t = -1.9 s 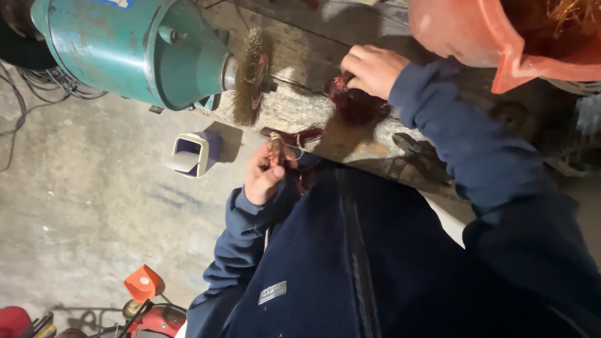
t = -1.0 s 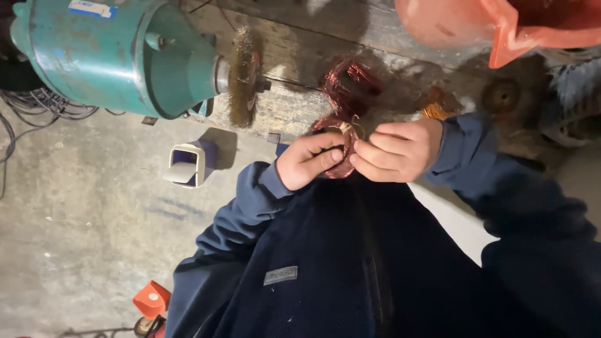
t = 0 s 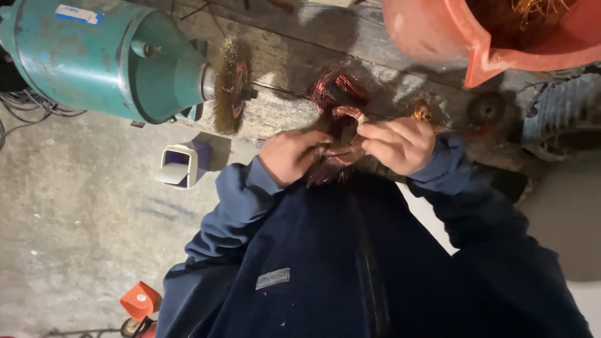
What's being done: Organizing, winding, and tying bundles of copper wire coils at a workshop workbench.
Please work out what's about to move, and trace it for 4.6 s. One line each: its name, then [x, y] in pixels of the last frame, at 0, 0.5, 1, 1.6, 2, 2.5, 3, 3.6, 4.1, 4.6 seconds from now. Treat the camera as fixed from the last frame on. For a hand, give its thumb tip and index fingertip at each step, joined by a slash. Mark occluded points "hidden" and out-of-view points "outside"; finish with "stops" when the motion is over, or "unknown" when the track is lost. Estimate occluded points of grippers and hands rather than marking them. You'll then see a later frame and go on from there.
copper wire coil tied with white string: [346, 146] [331, 126] [337, 151] [341, 155] [345, 158] [342, 164] [352, 163] [333, 157] [341, 151] [349, 160]
left hand: [322, 146]/[326, 134] [319, 132]/[318, 131] [308, 151]/[320, 141] [336, 161]/[341, 122] [333, 169]/[350, 128] [333, 165]/[350, 118] [328, 168]/[349, 127] [337, 165]/[344, 127] [341, 171]/[346, 119] [354, 183]/[365, 121]
right hand: [368, 143]/[368, 140] [340, 139]/[348, 117] [356, 154]/[340, 113] [350, 157]/[342, 122] [359, 155]/[355, 126] [346, 152]/[348, 142] [356, 149]/[357, 132] [350, 161]/[349, 156] [354, 163]/[350, 149] [368, 169]/[364, 159]

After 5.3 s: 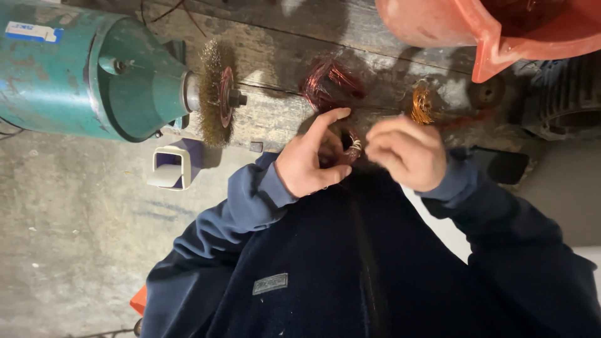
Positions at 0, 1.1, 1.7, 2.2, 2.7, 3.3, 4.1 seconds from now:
copper wire coil tied with white string: [349, 152] [342, 155] [350, 158] [341, 151] [336, 156] [345, 154] [354, 154]
left hand: [345, 171]/[346, 108] [346, 175]/[349, 118] [340, 168]/[346, 117] [337, 165]/[331, 113] [335, 170]/[335, 107] [343, 164]/[348, 126] [352, 169]/[348, 155]
right hand: [368, 150]/[376, 147] [356, 162]/[360, 150] [372, 168]/[379, 166] [343, 162]/[344, 122] [353, 175]/[357, 170] [365, 170]/[368, 170] [367, 125]/[370, 133]

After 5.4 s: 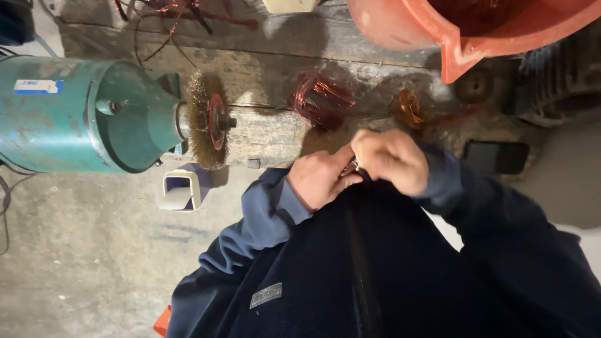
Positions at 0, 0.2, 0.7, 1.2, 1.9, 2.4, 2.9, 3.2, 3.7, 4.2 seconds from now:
copper wire coil tied with white string: [353, 166] [353, 164] [354, 171] [356, 176] [356, 165] [349, 168] [346, 164] [347, 161] [350, 164] [339, 174]
left hand: [357, 180]/[356, 148] [357, 177]/[353, 155] [352, 172]/[358, 138] [367, 188]/[365, 153] [343, 153]/[353, 140] [346, 173]/[351, 145] [345, 170]/[350, 141] [347, 167]/[351, 140] [345, 173]/[345, 114] [333, 179]/[344, 125]
right hand: [367, 163]/[379, 173] [355, 131]/[363, 150] [340, 219]/[362, 215] [317, 141]/[334, 148] [473, 136]/[477, 126] [465, 164]/[472, 156] [457, 167]/[461, 161] [466, 168]/[471, 160] [368, 159]/[370, 147] [364, 161]/[352, 111]

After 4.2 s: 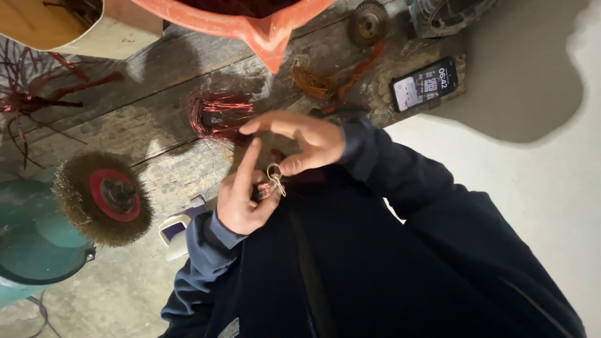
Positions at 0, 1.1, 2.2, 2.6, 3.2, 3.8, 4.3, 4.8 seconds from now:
copper wire coil tied with white string: [272, 184] [269, 149] [313, 101] [311, 102] [299, 113] [281, 126] [273, 205] [270, 218]
left hand: [272, 190]/[252, 138] [237, 163]/[258, 123] [238, 133]/[213, 113] [272, 158]/[248, 129] [252, 143]/[245, 132] [232, 183]/[214, 152] [282, 179]/[276, 170] [272, 188]/[259, 186]
right hand: [276, 171]/[245, 125] [284, 117]/[270, 111] [346, 97]/[328, 83] [354, 84]/[325, 82] [352, 89]/[318, 86] [308, 166]/[303, 133] [304, 228]/[294, 198] [311, 233]/[291, 205]

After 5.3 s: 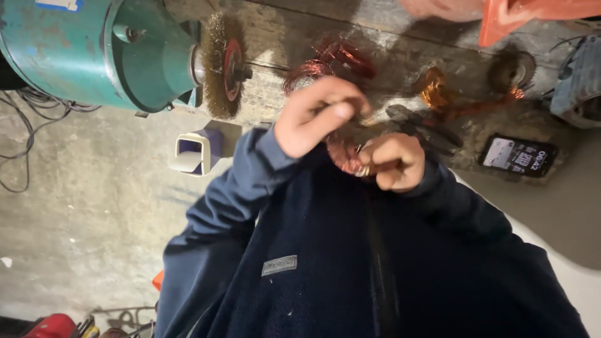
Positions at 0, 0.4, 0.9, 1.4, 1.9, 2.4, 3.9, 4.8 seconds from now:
copper wire coil tied with white string: [351, 160] [364, 137] [377, 121] [363, 131] [363, 143] [364, 148] [394, 133] [363, 161]
left hand: [351, 119]/[364, 112] [363, 155]/[355, 133] [341, 157]/[334, 160] [359, 192]/[350, 189] [333, 159]/[329, 152] [349, 142]/[349, 114] [362, 148]/[363, 125] [360, 152]/[345, 150]
right hand: [378, 193]/[373, 167] [394, 146]/[377, 137] [388, 123]/[385, 117] [369, 129]/[370, 129] [379, 167]/[377, 146] [373, 164]/[372, 144] [417, 148]/[396, 133] [376, 186]/[377, 146]

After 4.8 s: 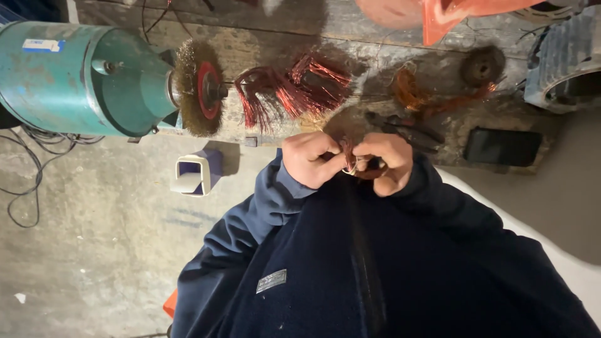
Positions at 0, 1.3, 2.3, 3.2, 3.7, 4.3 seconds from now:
copper wire coil tied with white string: [355, 163] [351, 171] [327, 124] [353, 149] [326, 114] [338, 113]
left hand: [351, 154]/[336, 154] [342, 185]/[345, 175] [331, 142]/[321, 150] [308, 130]/[330, 142] [302, 115]/[322, 115] [323, 126]/[340, 113]
right hand: [370, 186]/[367, 147] [405, 215]/[418, 203] [436, 72]/[435, 97] [329, 96]/[338, 99] [337, 157]/[330, 127] [340, 113]/[338, 114]

